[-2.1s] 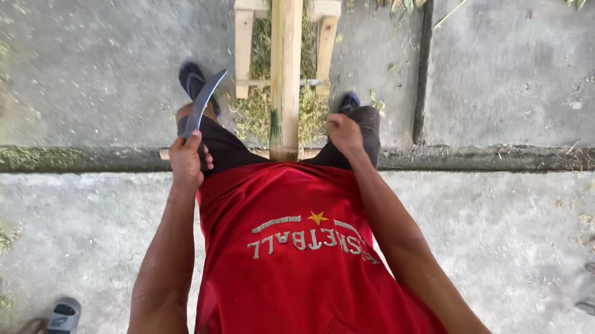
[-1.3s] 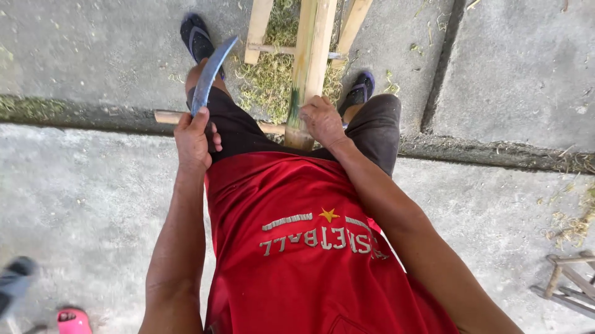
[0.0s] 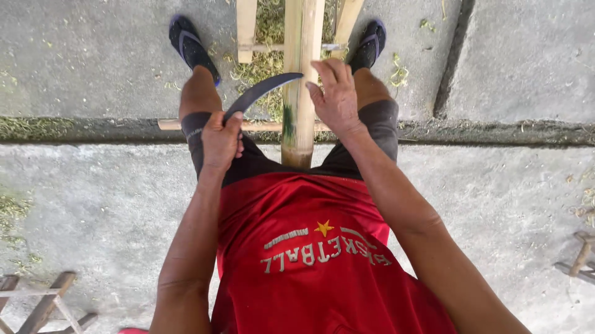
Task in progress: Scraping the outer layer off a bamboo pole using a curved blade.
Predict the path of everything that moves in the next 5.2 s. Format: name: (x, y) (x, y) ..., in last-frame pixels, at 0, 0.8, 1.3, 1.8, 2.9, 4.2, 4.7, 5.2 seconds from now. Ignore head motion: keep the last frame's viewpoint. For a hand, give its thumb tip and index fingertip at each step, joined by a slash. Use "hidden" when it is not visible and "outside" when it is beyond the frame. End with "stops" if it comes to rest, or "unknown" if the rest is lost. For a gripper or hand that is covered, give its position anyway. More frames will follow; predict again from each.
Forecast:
curved metal blade: (255, 92) hidden hidden hidden (293, 48) (303, 38) hidden hidden

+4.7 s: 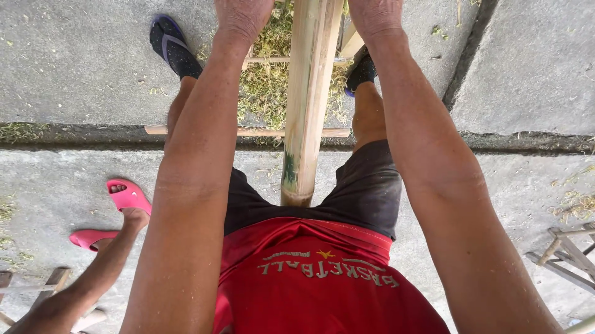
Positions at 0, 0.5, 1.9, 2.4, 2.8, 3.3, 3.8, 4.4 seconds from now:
curved metal blade: hidden hidden (288, 155) (291, 49) (288, 71) (284, 96) (279, 100) hidden

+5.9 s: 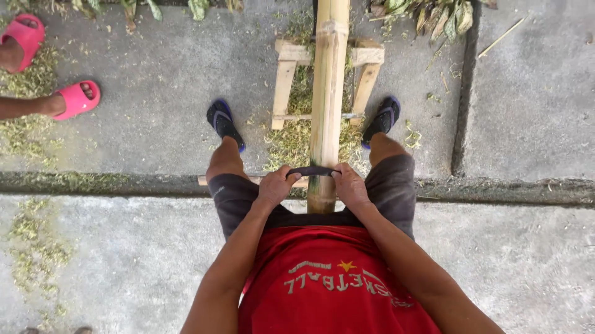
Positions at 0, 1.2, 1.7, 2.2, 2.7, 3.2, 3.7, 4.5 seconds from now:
curved metal blade: (311, 171) (301, 108) (298, 148) (300, 131) (301, 116) (299, 156) (300, 159) (301, 164)
left hand: (298, 174)/(290, 174) (289, 115)/(283, 122) (286, 150)/(278, 156) (293, 56)/(288, 57) (290, 121)/(285, 125) (288, 156)/(282, 162) (293, 83)/(291, 91) (291, 166)/(281, 170)
right hand: (333, 172)/(336, 171) (325, 108)/(327, 108) (322, 146)/(325, 144) (347, 54)/(346, 57) (324, 112)/(328, 113) (324, 152)/(328, 150) unknown

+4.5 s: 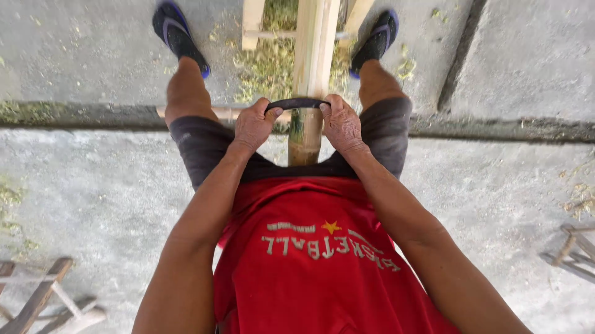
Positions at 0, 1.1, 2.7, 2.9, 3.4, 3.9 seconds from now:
curved metal blade: (295, 103) (293, 70) hidden hidden outside outside
left hand: (281, 105)/(269, 109) (277, 70)/(267, 77) outside outside (285, 11)/(274, 17) (285, 11)/(277, 21)
right hand: (324, 101)/(330, 95) (324, 66)/(330, 67) unknown

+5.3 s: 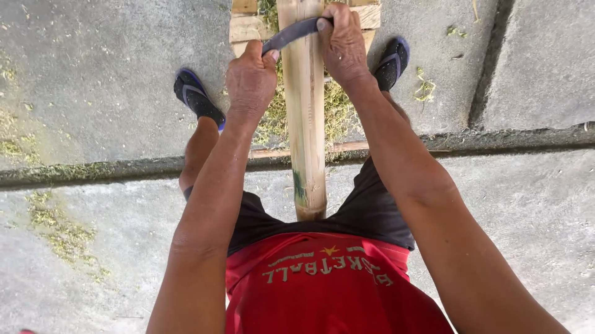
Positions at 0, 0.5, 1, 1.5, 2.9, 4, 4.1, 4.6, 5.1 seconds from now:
curved metal blade: (291, 33) (290, 34) (284, 29) (285, 23) (291, 83) (295, 72) (293, 82) (300, 137) (302, 147)
left hand: (272, 53)/(266, 59) (269, 48)/(265, 55) (267, 51)/(264, 56) (269, 47)/(263, 56) (275, 96)/(268, 103) (276, 87)/(269, 95) (277, 96)/(270, 102) (285, 148)/(277, 151) (288, 162)/(280, 158)
right hand: (323, 23)/(324, 26) (324, 18)/(325, 16) (323, 12)/(324, 18) (321, 6)/(323, 8) (326, 68)/(324, 67) (325, 57)/(325, 56) (326, 68)/(325, 68) (328, 131)/(329, 126) (331, 137)/(335, 134)

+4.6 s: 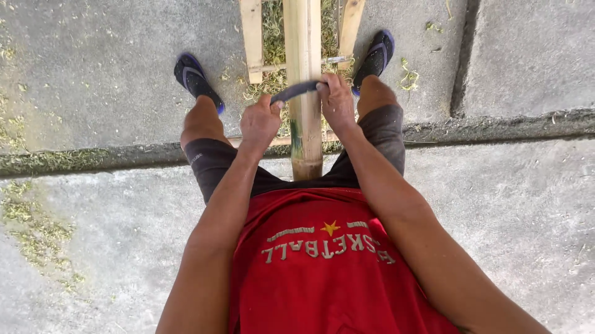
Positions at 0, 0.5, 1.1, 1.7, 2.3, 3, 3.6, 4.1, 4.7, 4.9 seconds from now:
curved metal blade: (295, 90) (296, 101) (294, 66) (289, 76) (290, 40) (292, 83) (294, 95) (295, 100) (296, 85) (297, 116)
left hand: (280, 101)/(272, 106) (282, 114)/(275, 112) (279, 76)/(272, 80) (275, 83)/(268, 90) (275, 55)/(269, 63) (279, 95)/(272, 97) (280, 104)/(273, 109) (282, 116)/(273, 117) (283, 107)/(274, 111) (284, 124)/(276, 126)
right hand: (321, 83)/(322, 78) (324, 90)/(328, 90) (321, 51)/(327, 55) (314, 64)/(320, 54) (317, 28)/(322, 27) (317, 66)/(320, 70) (315, 77)/(319, 78) (316, 93)/(321, 94) (319, 84)/(323, 86) (319, 106)/(324, 105)

